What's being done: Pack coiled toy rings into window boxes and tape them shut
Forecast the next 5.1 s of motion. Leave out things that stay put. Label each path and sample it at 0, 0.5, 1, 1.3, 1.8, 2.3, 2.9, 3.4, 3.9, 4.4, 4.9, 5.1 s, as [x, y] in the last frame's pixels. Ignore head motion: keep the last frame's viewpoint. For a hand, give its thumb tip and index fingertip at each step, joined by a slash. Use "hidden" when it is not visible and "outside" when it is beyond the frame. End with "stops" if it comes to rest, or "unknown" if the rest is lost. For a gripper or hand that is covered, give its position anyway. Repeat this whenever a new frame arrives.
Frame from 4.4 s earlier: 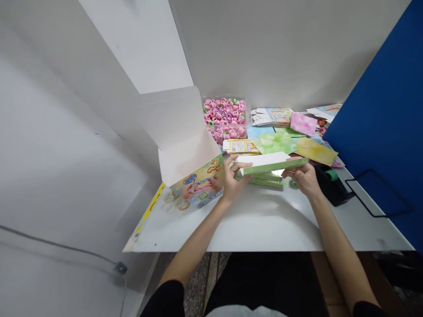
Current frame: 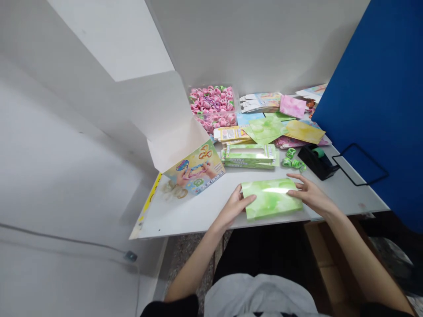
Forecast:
green card insert: [271, 197] [269, 202] [268, 196] [270, 197] [268, 195] [267, 204] [266, 198] [263, 200] [264, 204] [288, 204] [308, 196] [309, 198]
green window box: [250, 154] [250, 154] [250, 154] [250, 154] [250, 154] [250, 154] [250, 154] [250, 154] [250, 154] [251, 153] [275, 159] [271, 182]
left hand: [257, 194]/[251, 182] [254, 194]/[255, 186] [247, 192]/[251, 188] [250, 193]/[254, 193] [252, 191]/[253, 186] [260, 225]/[265, 210] [256, 209]/[264, 199] [257, 210]/[261, 196] [259, 197]/[238, 187] [268, 161]/[258, 142] [274, 175]/[268, 151] [274, 198]/[273, 172]
right hand: [284, 190]/[286, 176] [282, 197]/[280, 187] [283, 188]/[279, 176] [282, 190]/[279, 180] [281, 189]/[279, 178] [286, 217]/[276, 211] [288, 208]/[272, 198] [266, 215]/[259, 187] [265, 213]/[262, 193] [288, 212]/[289, 191] [300, 202]/[301, 180] [298, 206]/[297, 180]

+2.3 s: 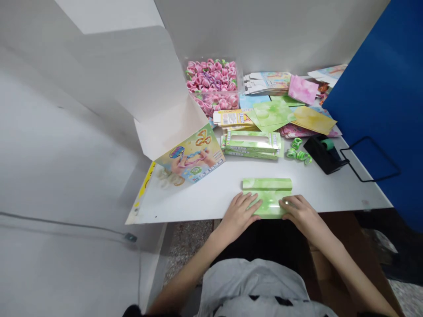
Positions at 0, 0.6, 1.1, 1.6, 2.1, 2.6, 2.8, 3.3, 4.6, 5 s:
green card insert: [267, 196] [266, 190] [263, 193] [266, 198] [290, 199] [314, 193] [316, 196] [302, 210] [272, 186] [272, 186]
green window box: [252, 142] [252, 142] [252, 142] [252, 142] [254, 142] [280, 152] [276, 177] [255, 193] [230, 189] [230, 189]
green coiled toy ring: [302, 156] [302, 156] [302, 156] [302, 156] [302, 156] [302, 156] [302, 156] [302, 156] [276, 193] [272, 196]
left hand: [259, 218]/[265, 203] [256, 201]/[264, 192] [256, 203]/[261, 188] [261, 191]/[238, 178] [273, 153]/[263, 130] [278, 168]/[273, 141] [279, 194]/[279, 165] [266, 218]/[267, 178] [285, 202]/[280, 187] [268, 203]/[266, 199]
right hand: [286, 210]/[276, 204] [289, 202]/[273, 191] [265, 207]/[260, 179] [266, 207]/[263, 186] [289, 206]/[292, 185] [304, 199]/[307, 175] [303, 203]/[302, 175] [300, 218]/[290, 192] [286, 194]/[286, 186] [287, 198]/[291, 192]

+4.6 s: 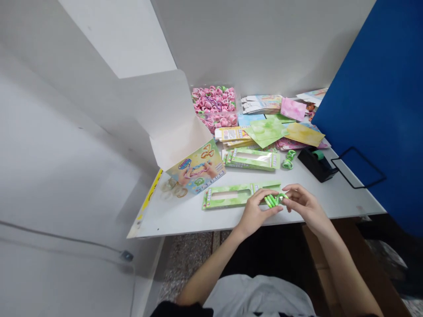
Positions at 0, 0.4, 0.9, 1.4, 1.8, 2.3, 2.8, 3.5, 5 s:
green card insert: [270, 189] [270, 189] [270, 189] [270, 189] [270, 189] [270, 189] [270, 189] [282, 203] hidden
green window box: [233, 195] [233, 195] [233, 195] [233, 195] [233, 195] [233, 195] [240, 200] [244, 202] [246, 192]
green coiled toy ring: [274, 200] [271, 203] [269, 205] [269, 202] [272, 201] [286, 196] [285, 197] [284, 203] [250, 191]
left hand: [283, 207]/[278, 193] [268, 209]/[265, 205] [247, 201]/[247, 198] [252, 208]/[254, 202] [254, 202]/[254, 198] [255, 199]/[258, 189] [267, 214]/[263, 188] [275, 219]/[275, 189] [242, 190]/[249, 178]
right hand: [283, 198]/[283, 192] [284, 201]/[288, 198] [286, 204]/[292, 201] [288, 195]/[290, 195] [291, 196]/[291, 197] [305, 194]/[305, 194] [298, 189]/[299, 192] [282, 201]/[280, 200] [271, 210]/[271, 214]

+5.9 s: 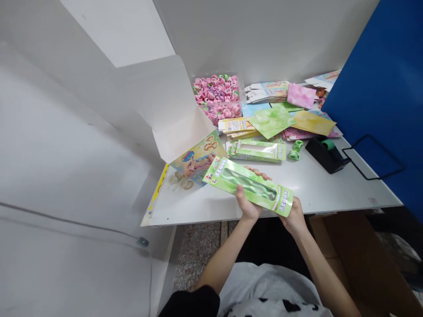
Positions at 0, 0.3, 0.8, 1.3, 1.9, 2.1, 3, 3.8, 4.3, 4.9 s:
green window box: [250, 186] [233, 179] [291, 193] [270, 220] [268, 221] [265, 219] [270, 207] [273, 225] [272, 235] [269, 236]
green coiled toy ring: [250, 184] [231, 177] hidden hidden hidden hidden hidden hidden hidden hidden
left hand: [240, 183]/[250, 172] [217, 175]/[236, 162] [279, 214]/[276, 207] [278, 208]/[265, 189] [276, 213]/[266, 194] [278, 212]/[262, 184] [282, 215]/[266, 188] [281, 214]/[272, 200] [280, 215]/[273, 190] [286, 251]/[294, 211]
right hand: [269, 203]/[273, 208] [289, 196]/[287, 186] [296, 195]/[311, 164] [290, 197]/[279, 184] [288, 191]/[283, 182] [288, 196]/[282, 193] [291, 211]/[282, 204] [291, 200]/[282, 193] [280, 207]/[276, 204] [280, 214]/[284, 215]

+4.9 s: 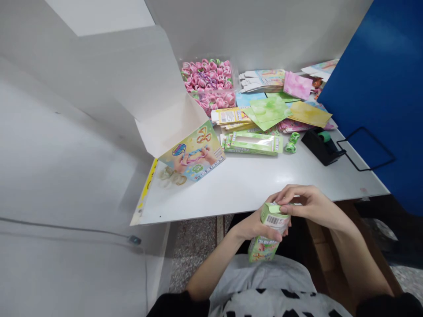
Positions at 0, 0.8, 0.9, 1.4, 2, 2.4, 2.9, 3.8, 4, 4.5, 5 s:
green window box: [268, 231] [276, 237] [275, 238] [277, 225] [255, 181] [272, 174] [254, 177] [271, 179] stops
green coiled toy ring: hidden hidden hidden hidden [258, 188] [258, 184] [258, 180] [275, 180] [276, 181] [276, 182] hidden
left hand: [286, 245]/[291, 204] [285, 217]/[279, 197] [282, 209]/[271, 190] [280, 220]/[270, 206] [257, 178]/[246, 158] [275, 184]/[276, 169] [250, 168]/[238, 157] [258, 176]/[248, 162] [259, 176]/[249, 163] [258, 176]/[249, 162] [285, 207]/[300, 194]
right hand: [279, 208]/[283, 209] [283, 208]/[276, 205] [282, 204]/[280, 202] [293, 217]/[282, 208] [289, 221]/[271, 221] [290, 177]/[282, 162] [316, 158]/[315, 146] [333, 145]/[338, 149] [335, 146]/[340, 150] [336, 150]/[340, 157] [325, 154]/[335, 159]

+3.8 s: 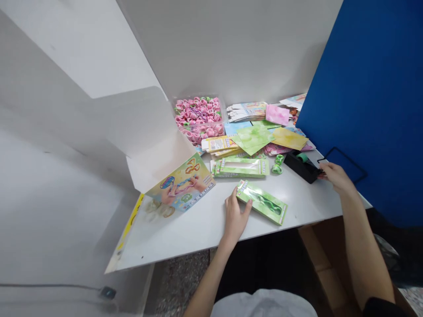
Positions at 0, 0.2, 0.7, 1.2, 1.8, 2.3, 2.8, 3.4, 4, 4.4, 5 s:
green window box: [262, 203] [262, 203] [263, 204] [262, 204] [264, 192] [252, 190] [248, 192] [253, 191] [264, 197] [264, 205] [270, 189]
left hand: [249, 200]/[239, 187] [250, 201]/[239, 188] [249, 201]/[240, 187] [279, 232]/[291, 216] [269, 199]/[280, 192] [255, 198]/[254, 192] [249, 202]/[241, 189] [248, 202]/[253, 187] [246, 225]/[235, 184] [259, 183]/[252, 163] [274, 194]/[278, 188]
right hand: [315, 165]/[319, 168] [317, 165]/[321, 169] [318, 169]/[323, 175] [309, 173]/[319, 177] [302, 199]/[302, 205] [266, 192]/[260, 175] [253, 188]/[254, 171] [252, 188]/[250, 176] [274, 202]/[268, 190] [273, 235]/[274, 238] [312, 166]/[316, 168]

